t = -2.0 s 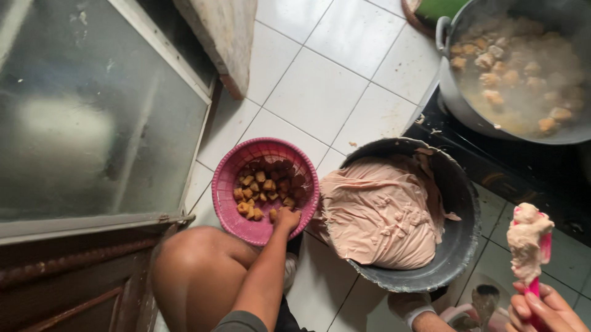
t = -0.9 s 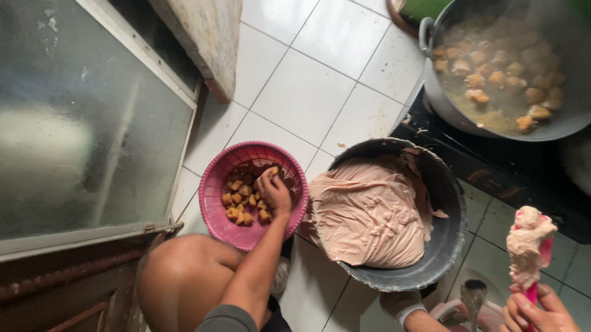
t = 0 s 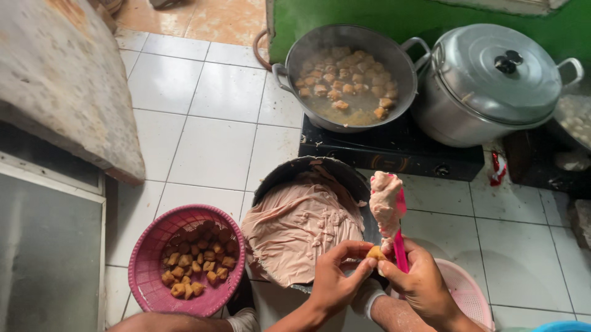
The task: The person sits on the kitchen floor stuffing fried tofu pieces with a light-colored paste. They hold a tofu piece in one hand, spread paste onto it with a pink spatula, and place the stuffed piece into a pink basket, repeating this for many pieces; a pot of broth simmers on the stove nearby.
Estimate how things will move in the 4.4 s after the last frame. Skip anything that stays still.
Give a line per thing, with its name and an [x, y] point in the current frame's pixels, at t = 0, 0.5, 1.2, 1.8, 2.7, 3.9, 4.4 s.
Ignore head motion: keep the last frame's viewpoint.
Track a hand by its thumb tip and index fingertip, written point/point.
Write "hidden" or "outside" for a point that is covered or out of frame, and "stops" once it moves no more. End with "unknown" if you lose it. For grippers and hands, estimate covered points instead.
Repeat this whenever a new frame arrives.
pink spatula: [395, 231] [397, 232] [380, 237] [399, 241] [390, 247] [427, 234] [422, 226]
fried tofu piece: [376, 254] [372, 262] [342, 237] [342, 232] [315, 217] hidden hidden
left hand: [373, 261]/[371, 250] [357, 253]/[362, 248] [347, 245]/[350, 225] [349, 247]/[341, 216] [321, 230]/[319, 216] [235, 254]/[199, 253] [198, 235]/[192, 232]
right hand: [382, 263]/[385, 255] [385, 263]/[383, 254] [395, 252]/[381, 254] [414, 254]/[422, 241] [403, 251]/[389, 267] [442, 243]/[419, 256] [433, 238]/[412, 247]

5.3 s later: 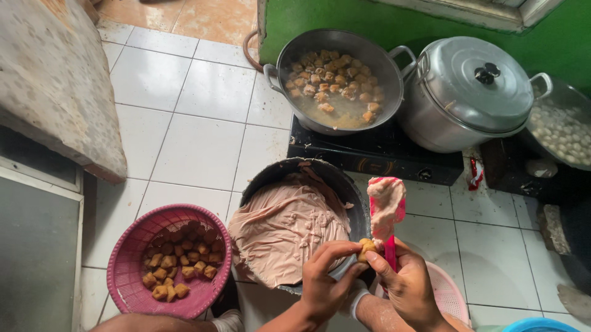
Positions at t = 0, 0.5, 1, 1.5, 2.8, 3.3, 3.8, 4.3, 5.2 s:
pink spatula: [388, 235] [399, 235] [396, 237] [377, 236] [379, 226] [402, 224] [365, 219] [336, 214] [335, 192]
fried tofu piece: [368, 248] [367, 256] [357, 236] [339, 225] [314, 214] hidden hidden hidden hidden
left hand: [361, 266]/[356, 248] [353, 260]/[357, 250] [346, 242]/[353, 239] [335, 235]/[343, 219] [319, 229]/[318, 221] [310, 119]/[295, 108] [205, 241]/[172, 241] [215, 260]/[199, 264] [280, 202]/[279, 186]
right hand: [371, 254]/[369, 248] [386, 260]/[379, 251] [396, 250]/[384, 254] [387, 250]/[381, 248] [393, 246]/[386, 246] [412, 245]/[400, 244] [376, 229]/[371, 221] [331, 205]/[331, 204] [332, 202]/[333, 209]

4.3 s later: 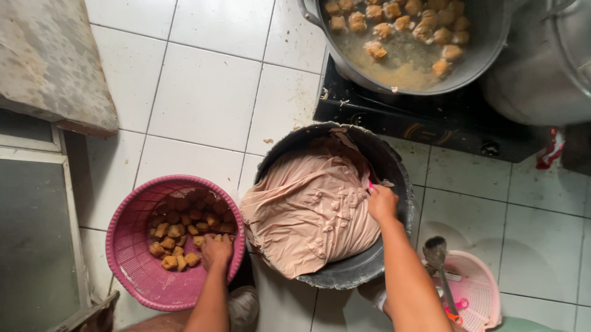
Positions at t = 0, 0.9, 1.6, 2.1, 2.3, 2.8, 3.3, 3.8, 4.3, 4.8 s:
pink spatula: [371, 187] [387, 181] [395, 232] [396, 236] [396, 236] [368, 243] [384, 249] [410, 241] [411, 236] [390, 225]
fried tofu piece: hidden [315, 195] [358, 274] [357, 259] [349, 249] [343, 226] [349, 246] [306, 227] hidden hidden
left hand: [228, 225]/[212, 227] [311, 193]/[311, 174] [370, 285]/[370, 265] [353, 255]/[360, 251] [346, 245]/[348, 246] [337, 237]/[341, 220] [344, 272]/[340, 233] [315, 220]/[320, 221] [328, 120]/[289, 81] [245, 246]/[218, 224]
right hand: [367, 177]/[367, 174] [380, 195]/[379, 201] [373, 256]/[374, 248] [368, 255]/[374, 250] [376, 255]/[376, 251] [382, 261]/[371, 253] [391, 269]/[396, 260] [413, 254]/[395, 248] [420, 239]/[391, 238] [400, 234]/[375, 234]

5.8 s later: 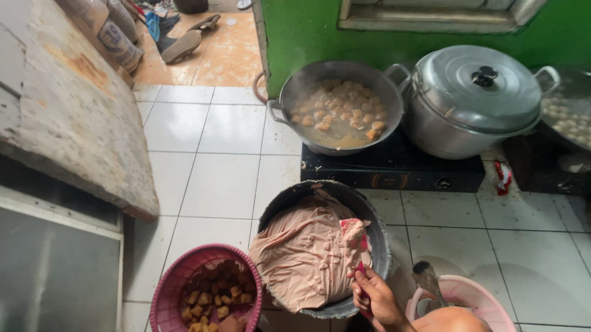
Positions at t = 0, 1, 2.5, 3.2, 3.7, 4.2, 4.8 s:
pink spatula: [359, 260] [335, 279] [346, 263] [370, 252] [377, 255] [368, 239] [334, 217]
fried tofu piece: hidden [327, 294] [295, 251] [305, 252] hidden hidden hidden
left hand: [263, 303]/[249, 303] [320, 299]/[325, 304] [305, 260]/[297, 248] [313, 243]/[313, 239] [262, 228]/[242, 219] [243, 288]/[224, 281] [252, 311]/[241, 309]
right hand: [357, 269]/[346, 271] [328, 295]/[326, 288] [355, 278]/[358, 274] [378, 266]/[364, 268] [383, 255]/[368, 256] [369, 245]/[370, 242] [330, 216]/[332, 216]

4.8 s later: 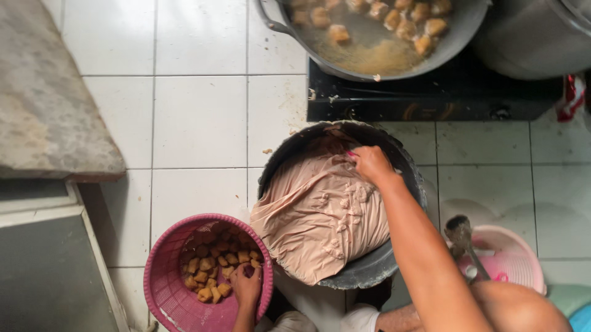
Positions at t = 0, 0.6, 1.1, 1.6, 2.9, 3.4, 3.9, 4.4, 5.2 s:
pink spatula: [352, 155] [320, 162] [387, 211] [390, 220] [394, 231] [412, 227] [435, 200] [438, 210] [426, 212]
fried tofu piece: hidden [256, 267] [250, 247] [364, 247] [364, 241] [310, 210] [343, 41] hidden hidden
left hand: [260, 258]/[247, 255] [265, 255]/[254, 249] [260, 244]/[247, 236] [367, 261]/[358, 249] [369, 267]/[358, 226] [317, 225]/[316, 207] [328, 122]/[299, 92] [261, 252]/[251, 250] [251, 235]/[241, 229]
right hand: [348, 153]/[349, 153] [326, 162]/[317, 165] [386, 227]/[379, 223] [369, 249]/[371, 244] [411, 250]/[404, 238] [428, 247]/[432, 234] [447, 224]/[433, 218] [451, 214]/[426, 215] [424, 224]/[416, 219]

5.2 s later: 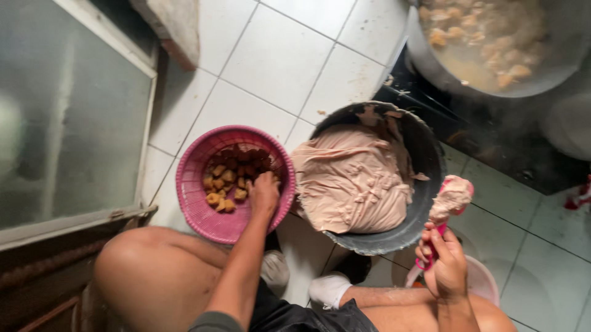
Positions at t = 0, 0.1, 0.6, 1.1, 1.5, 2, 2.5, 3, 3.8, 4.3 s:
pink spatula: [441, 221] [443, 218] [415, 225] [417, 227] [422, 223] [401, 222] [420, 222] [415, 218] [436, 217] [451, 220]
fried tofu piece: hidden [265, 178] [387, 230] [390, 228] [395, 234] [375, 198] [406, 214] [387, 200] [355, 196] hidden
left hand: [279, 175]/[273, 166] [271, 170]/[265, 167] [379, 226]/[396, 223] [397, 236]/[394, 223] [388, 240]/[389, 228] [371, 199]/[372, 199] [392, 237]/[399, 204] [387, 212]/[386, 193] [362, 202]/[359, 197] [385, 93]/[376, 69]
right hand: [436, 230]/[429, 224] [434, 229]/[428, 225] [393, 240]/[392, 232] [391, 240]/[395, 233] [404, 240]/[401, 233] [400, 234]/[386, 233] [422, 234]/[415, 229] [425, 236]/[429, 228] [436, 230]/[417, 226] [457, 227]/[431, 221]

